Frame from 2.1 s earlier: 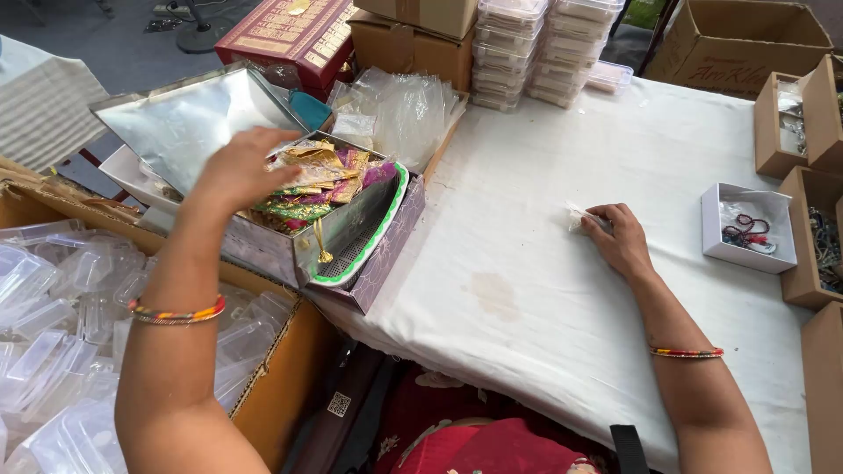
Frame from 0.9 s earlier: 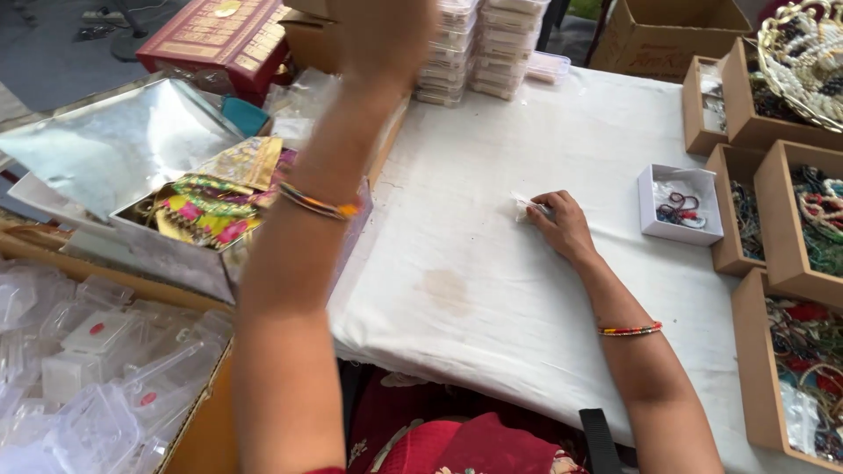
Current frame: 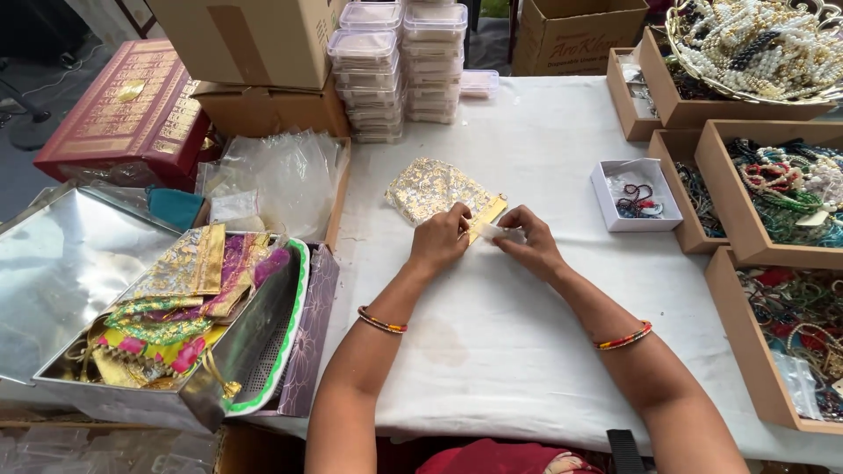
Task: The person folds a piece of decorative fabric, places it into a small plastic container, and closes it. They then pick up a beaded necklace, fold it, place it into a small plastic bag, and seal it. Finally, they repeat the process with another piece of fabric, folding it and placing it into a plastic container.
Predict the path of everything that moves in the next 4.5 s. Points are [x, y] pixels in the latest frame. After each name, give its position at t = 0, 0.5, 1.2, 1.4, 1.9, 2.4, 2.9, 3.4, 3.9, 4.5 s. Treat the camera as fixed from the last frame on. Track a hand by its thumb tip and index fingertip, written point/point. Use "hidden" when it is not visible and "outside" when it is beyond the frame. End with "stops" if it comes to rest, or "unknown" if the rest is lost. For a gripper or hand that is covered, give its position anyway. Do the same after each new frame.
gold-patterned sheer fabric pouch: [441, 192] [454, 198] [462, 195] [466, 193] [463, 193] [467, 188] [469, 185] [469, 186] [470, 191] [485, 167]
small clear plastic packet: [501, 233] [509, 221] [494, 238] [482, 231] hidden hidden hidden hidden hidden hidden
left hand: [470, 233]/[466, 217] [476, 232]/[475, 229] [472, 222]/[469, 215] [465, 218]/[471, 212] [479, 240]/[493, 213] [480, 235]/[500, 213] [480, 227]/[495, 204] [476, 227]/[493, 207] [462, 226]/[457, 203] [468, 219]/[448, 187]
right hand: [494, 240]/[502, 227] [505, 224]/[514, 218] [490, 243]/[491, 236] [484, 249]/[487, 241] [489, 241]/[504, 216] [491, 232]/[485, 232] [469, 206]/[468, 190] [482, 235]/[478, 226] [471, 247]/[463, 210] [502, 116]/[495, 113]

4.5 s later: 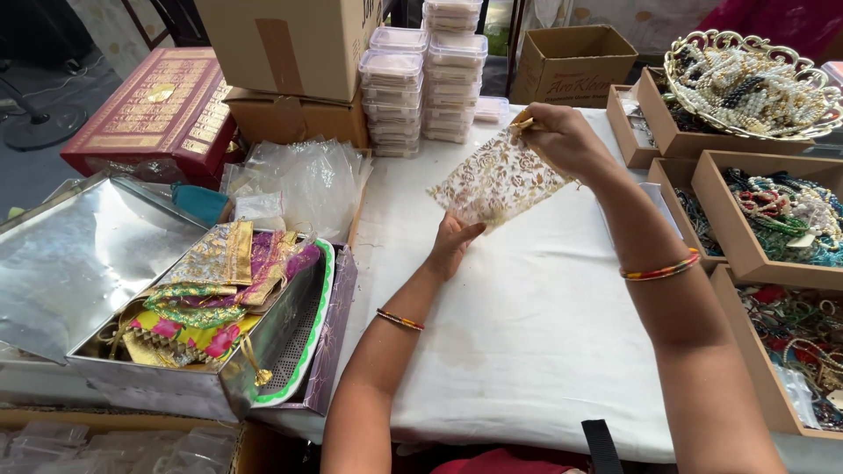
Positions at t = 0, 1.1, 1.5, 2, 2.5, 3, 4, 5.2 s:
gold-patterned sheer fabric pouch: [501, 179] [504, 226] [515, 211] [543, 223] [504, 246] [495, 248] [509, 256] [488, 276]
left hand: [482, 227]/[461, 198] [463, 224]/[469, 217] [478, 234]/[476, 221] [508, 257]/[500, 252] [505, 261]/[502, 238] [482, 237]/[484, 233] [522, 285]/[510, 268] [478, 286]/[482, 264]
right hand: [522, 131]/[515, 129] [563, 218]/[555, 216] [560, 213]/[559, 213] [533, 230]/[529, 226] [519, 248]/[518, 231] [508, 264]/[508, 248] [521, 250]/[521, 246] [485, 309]/[494, 273]

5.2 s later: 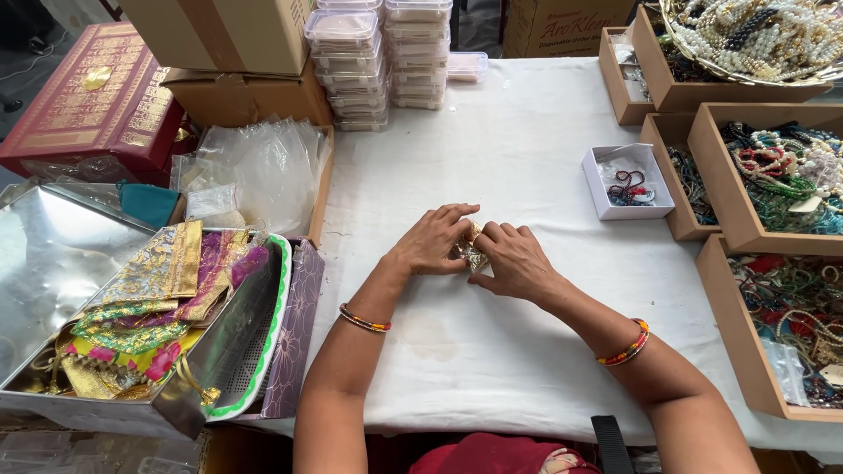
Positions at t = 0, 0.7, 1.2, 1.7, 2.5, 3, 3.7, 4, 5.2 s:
gold-patterned sheer fabric pouch: [472, 249] [479, 213] [486, 216] [486, 224] [491, 238] [494, 239] [505, 243] [508, 254] [482, 226]
left hand: [462, 260]/[466, 237] [479, 229]/[478, 213] [489, 222]/[478, 201] [484, 223]/[479, 208] [478, 239]/[483, 216] [483, 241]/[488, 223] [499, 244]/[497, 213] [499, 251]/[495, 233] [472, 219]/[477, 204]
right hand: [470, 284]/[478, 246] [490, 227]/[502, 197] [495, 223]/[497, 207] [510, 208]/[501, 214] [507, 211]/[503, 214] [510, 204]/[502, 211] [502, 214]/[496, 221] [496, 226]/[490, 226] [487, 244]/[486, 225]

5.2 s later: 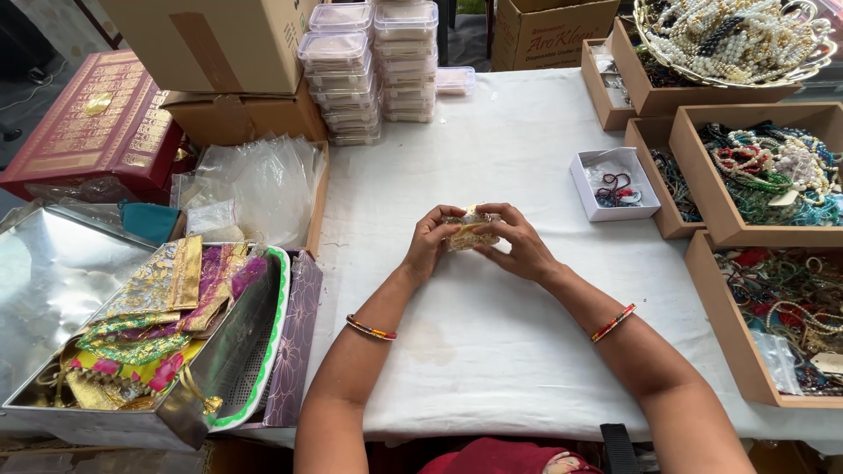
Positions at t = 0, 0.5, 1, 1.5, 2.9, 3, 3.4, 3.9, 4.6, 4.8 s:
gold-patterned sheer fabric pouch: [470, 233] [467, 239] [463, 248] [458, 245] [467, 245] [470, 245] [474, 247] [473, 246] [476, 237] [481, 237]
left hand: [460, 227]/[465, 212] [464, 235]/[462, 231] [450, 261]/[459, 248] [462, 269]/[461, 244] [462, 240]/[459, 238] [462, 238]/[460, 237] [475, 243]/[470, 216] [473, 239]/[468, 216] [475, 230]/[468, 203] [475, 227]/[466, 198]
right hand: [477, 250]/[474, 232] [473, 259]/[475, 250] [474, 271]/[472, 266] [466, 243]/[466, 237] [469, 258]/[477, 244] [472, 250]/[479, 243] [475, 240]/[483, 225] [480, 234]/[473, 222] [481, 233]/[476, 223] [485, 232]/[480, 225]

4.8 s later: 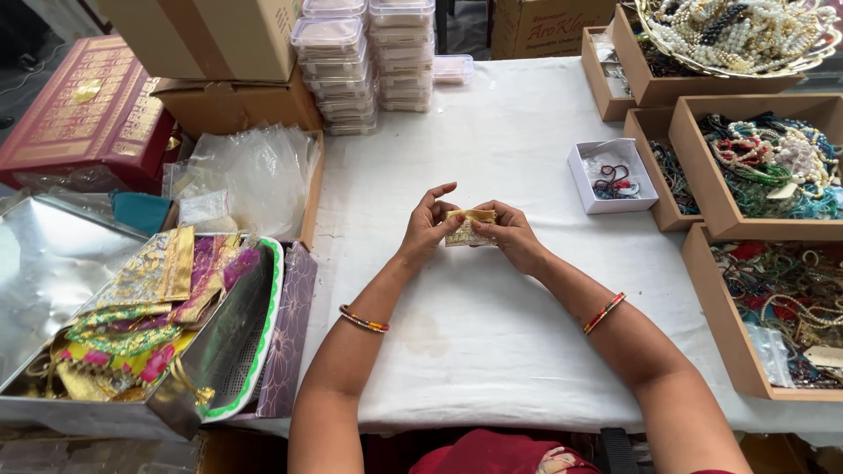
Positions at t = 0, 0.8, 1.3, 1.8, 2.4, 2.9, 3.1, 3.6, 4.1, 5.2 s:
gold-patterned sheer fabric pouch: [470, 228] [476, 226] [468, 233] [488, 230] [513, 206] [532, 192] [540, 186] [494, 231] [478, 228] [489, 241]
small clear plastic lidded container: hidden hidden hidden outside [394, 314] [473, 218] [470, 217] [480, 233] [493, 216] [490, 247]
left hand: [464, 218]/[456, 188] [335, 237]/[305, 204] outside outside [343, 258]/[366, 223] [464, 196]/[438, 173] [458, 193]/[426, 177] [459, 206]/[452, 192] [477, 202]/[463, 197] [489, 273]/[486, 229]
right hand: [475, 223]/[470, 216] [478, 222]/[476, 216] [471, 226]/[469, 219] [487, 224]/[487, 216] [513, 204]/[514, 195] [532, 188]/[536, 179] [541, 186]/[547, 175] [498, 243]/[498, 237] [490, 229]/[492, 233] [503, 237]/[505, 240]

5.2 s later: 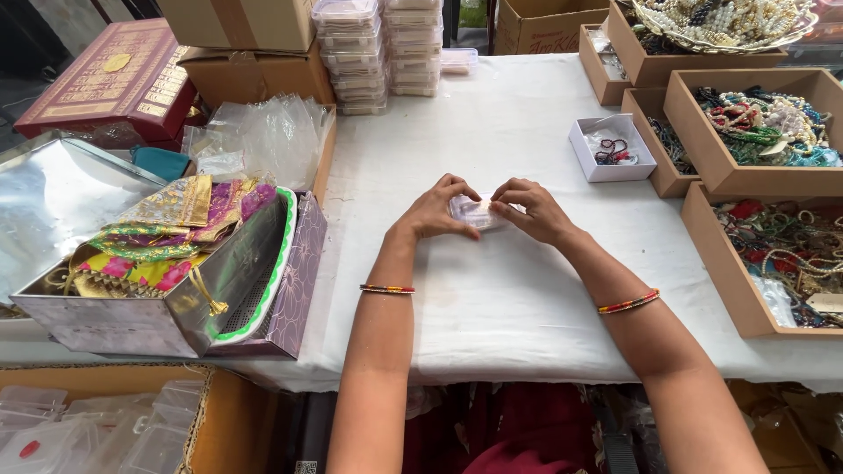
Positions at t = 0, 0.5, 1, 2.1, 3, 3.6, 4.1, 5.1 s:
gold-patterned sheer fabric pouch: [479, 213] [488, 209] [481, 190] hidden hidden hidden hidden hidden
small clear plastic lidded container: [479, 213] [489, 209] [481, 191] [425, 88] stops
tangle of cream bead strands: [793, 265] [793, 265] [793, 265] [793, 265] [793, 265] outside [779, 210] [779, 210]
left hand: [479, 241]/[477, 204] [470, 241]/[482, 208] [453, 186]/[435, 176] [455, 190]/[445, 190] [454, 188]/[445, 184] [453, 183]/[444, 181] stops
right hand: [491, 209]/[494, 214] [503, 236]/[493, 207] [492, 208]/[498, 181] [439, 132]/[439, 104] outside outside outside unknown

